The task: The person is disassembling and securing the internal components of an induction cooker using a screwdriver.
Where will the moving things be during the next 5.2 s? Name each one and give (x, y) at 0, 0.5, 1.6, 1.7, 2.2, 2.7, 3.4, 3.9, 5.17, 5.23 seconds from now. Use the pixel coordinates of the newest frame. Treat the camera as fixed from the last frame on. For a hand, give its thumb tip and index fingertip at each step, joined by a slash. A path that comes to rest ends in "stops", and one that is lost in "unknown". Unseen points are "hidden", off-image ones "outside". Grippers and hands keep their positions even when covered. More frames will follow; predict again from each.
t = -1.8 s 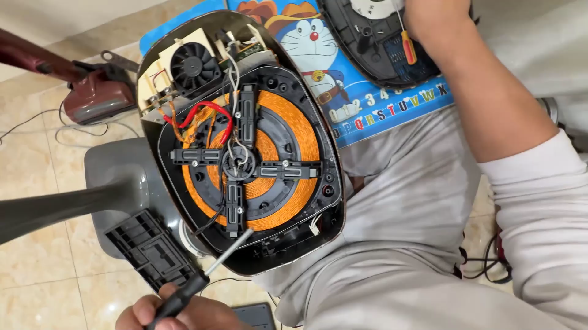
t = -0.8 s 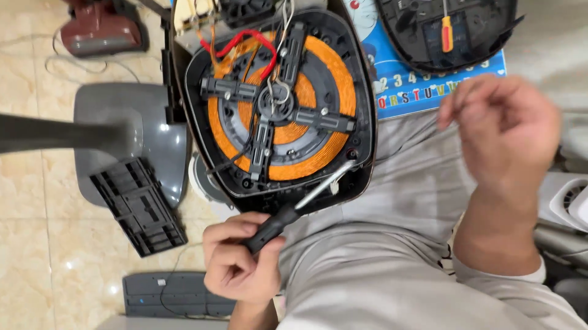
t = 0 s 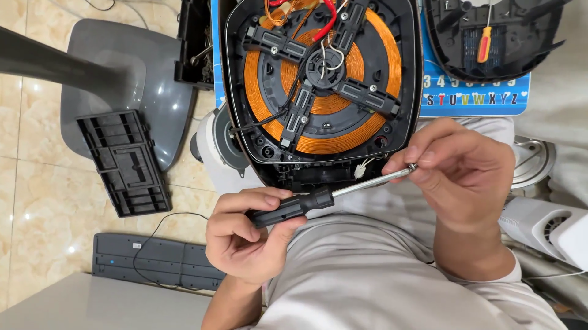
black-handled screwdriver: (320, 199) (324, 193) (317, 235) (342, 230) (435, 144) (448, 157) (468, 147) (459, 165) (426, 200) (425, 201)
left hand: (299, 222)/(251, 233) (306, 220)/(249, 224) (352, 209)/(348, 179) (344, 194)/(354, 172) (402, 171)/(400, 129) (399, 169)/(408, 140) (370, 189)/(402, 147) (362, 179)/(387, 147) (368, 154)/(408, 124) (378, 146)/(421, 120)
right hand: (416, 174)/(427, 165) (413, 164)/(428, 158) (357, 182)/(374, 171) (370, 185)/(380, 169) (391, 172)/(424, 124) (389, 183)/(402, 123) (391, 159)/(416, 137) (404, 191)/(394, 121) unknown

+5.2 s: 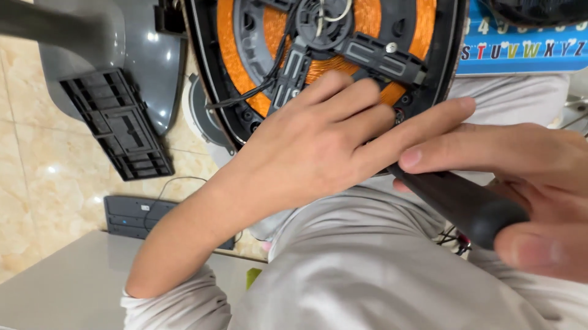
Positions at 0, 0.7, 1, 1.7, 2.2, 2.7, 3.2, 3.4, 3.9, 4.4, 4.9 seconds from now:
black-handled screwdriver: (447, 196) (403, 179) (411, 175) (464, 174) (462, 180) (478, 183) (465, 185) (470, 180) (483, 191) (484, 172) (463, 192)
opened induction cooker with copper coil: (322, 39) (325, 40) (329, 39) (372, 72) (369, 72) (376, 70) (377, 70) (378, 70) (380, 63) (343, 73) (348, 70)
left hand: (393, 122)/(459, 88) (396, 89)/(432, 37) (388, 102)/(421, 45) (184, 182)/(170, 189) (215, 156)/(197, 160) (221, 153)/(200, 158) (223, 152)/(201, 157) (223, 152)/(201, 156) (225, 150)/(204, 156) (355, 208)/(310, 190) (348, 188)/(308, 193)
right hand: (498, 245)/(422, 161) (377, 167)/(441, 208) (377, 168)/(440, 191) (427, 176)/(473, 151) (423, 175)/(469, 154) (459, 179)/(470, 178) (443, 190)/(478, 173) (458, 187)/(489, 164) (472, 202)/(523, 173) (477, 190)/(523, 154) (445, 199)/(486, 184)

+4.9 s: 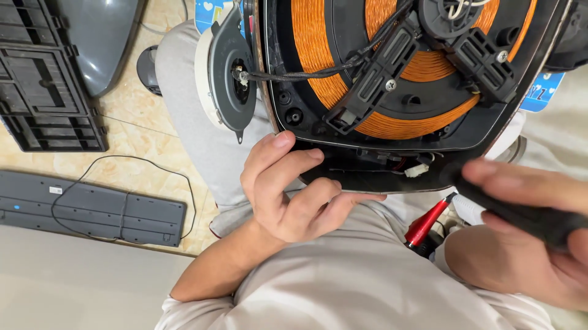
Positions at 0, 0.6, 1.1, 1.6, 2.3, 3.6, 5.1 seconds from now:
black-handled screwdriver: (501, 204) (508, 199) (454, 176) (456, 162) (448, 172) hidden hidden
opened induction cooker with copper coil: (412, 62) (410, 58) (391, 16) (392, 9) (405, 40) (411, 41) (402, 51)
left hand: (376, 189)/(331, 190) (376, 186)/(330, 186) (384, 185)/(352, 180) (380, 173)/(358, 176) (384, 188)/(351, 180) (386, 192)/(358, 184) (386, 199)/(356, 187)
right hand: (466, 208)/(546, 198) (468, 215)/(573, 250) (473, 198)/(442, 173) (434, 181)/(462, 166) (488, 175)/(465, 155) (485, 183)/(480, 166) (469, 189)/(443, 157)

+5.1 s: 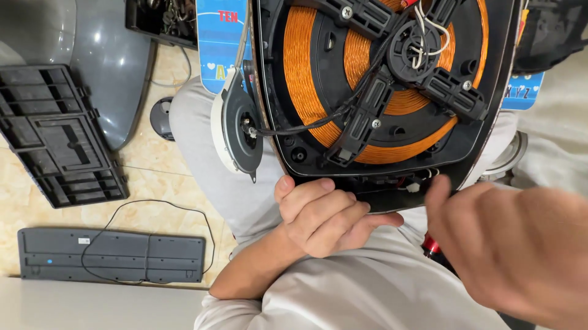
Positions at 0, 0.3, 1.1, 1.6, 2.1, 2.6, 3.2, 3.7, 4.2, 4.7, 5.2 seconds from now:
opened induction cooker with copper coil: (393, 78) (389, 76) (377, 46) (388, 42) (381, 54) (386, 59) (378, 51) (396, 37) (397, 46) (424, 55) (421, 57)
left hand: (397, 213)/(367, 206) (395, 216)/(366, 209) (371, 211)/(365, 205) (382, 203)/(377, 204) (369, 202)/(356, 205) (382, 201)/(369, 201) (378, 196)/(367, 192) (376, 199)/(370, 199) (388, 214)/(373, 210) (387, 203)/(383, 202) (389, 206)/(384, 203)
right hand: (476, 195)/(446, 167) (454, 199)/(472, 193) outside/(521, 319) (491, 264)/(471, 270) (438, 199)/(447, 199) (515, 240)/(498, 246) (483, 207)/(468, 226) (497, 230)/(474, 258) (498, 192)/(473, 238) (469, 202)/(462, 181) (457, 188)/(486, 164)

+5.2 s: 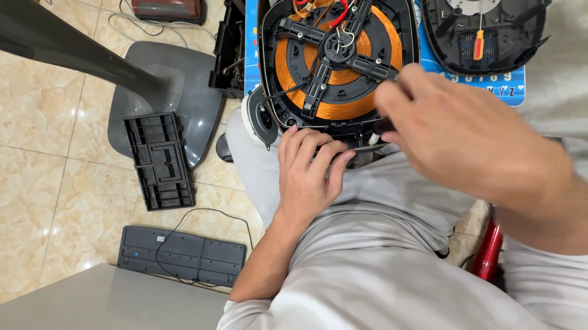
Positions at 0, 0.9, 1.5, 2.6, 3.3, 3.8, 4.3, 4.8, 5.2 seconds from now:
opened induction cooker with copper coil: (338, 53) (355, 37) (326, 86) (331, 81) (330, 79) (330, 83) (332, 83) (335, 81) (330, 79)
left hand: (350, 152)/(344, 146) (400, 138)/(408, 122) (391, 126)/(369, 125) (391, 140)/(384, 142) (396, 142)/(380, 143) (384, 142)/(380, 138) (390, 177)/(385, 183) (409, 183)/(394, 195) (391, 131)/(387, 131)
right hand: (385, 127)/(398, 108) (452, 142)/(435, 91) (410, 77)/(410, 91) (413, 76)/(412, 96) (415, 71)/(413, 94) (415, 75)/(413, 95) (420, 74)/(417, 93) (424, 74)/(420, 91) (418, 71)/(414, 94)

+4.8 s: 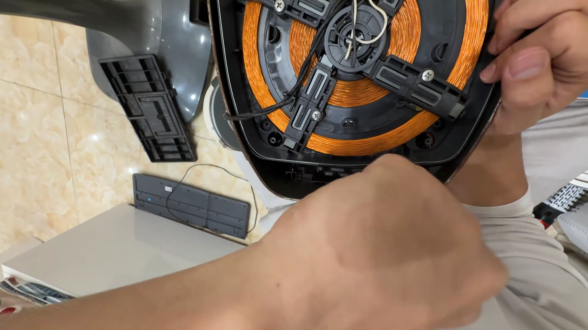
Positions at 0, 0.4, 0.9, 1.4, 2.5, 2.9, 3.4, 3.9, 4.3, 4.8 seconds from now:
opened induction cooker with copper coil: (354, 50) (344, 48) (348, 40) (345, 45) (335, 44) (335, 42) (337, 43) (335, 47) stops
left hand: (430, 268)/(402, 289) (420, 192)/(412, 196) (443, 187)/(429, 206) (440, 208)/(431, 214) (423, 230)/(392, 241) (449, 198)/(411, 204) (413, 230)/(390, 234) (412, 224)/(396, 241) (440, 194)/(425, 207) (436, 230)/(414, 241)
right hand: (519, 55)/(500, 79) (509, 53)/(488, 81) (515, 50)/(490, 77) (500, 49)/(487, 82) (485, 50)/(474, 74) (482, 51)/(475, 74) (481, 57)/(474, 77) (481, 55)/(472, 78) (486, 59)/(476, 82) (485, 60)/(472, 83)

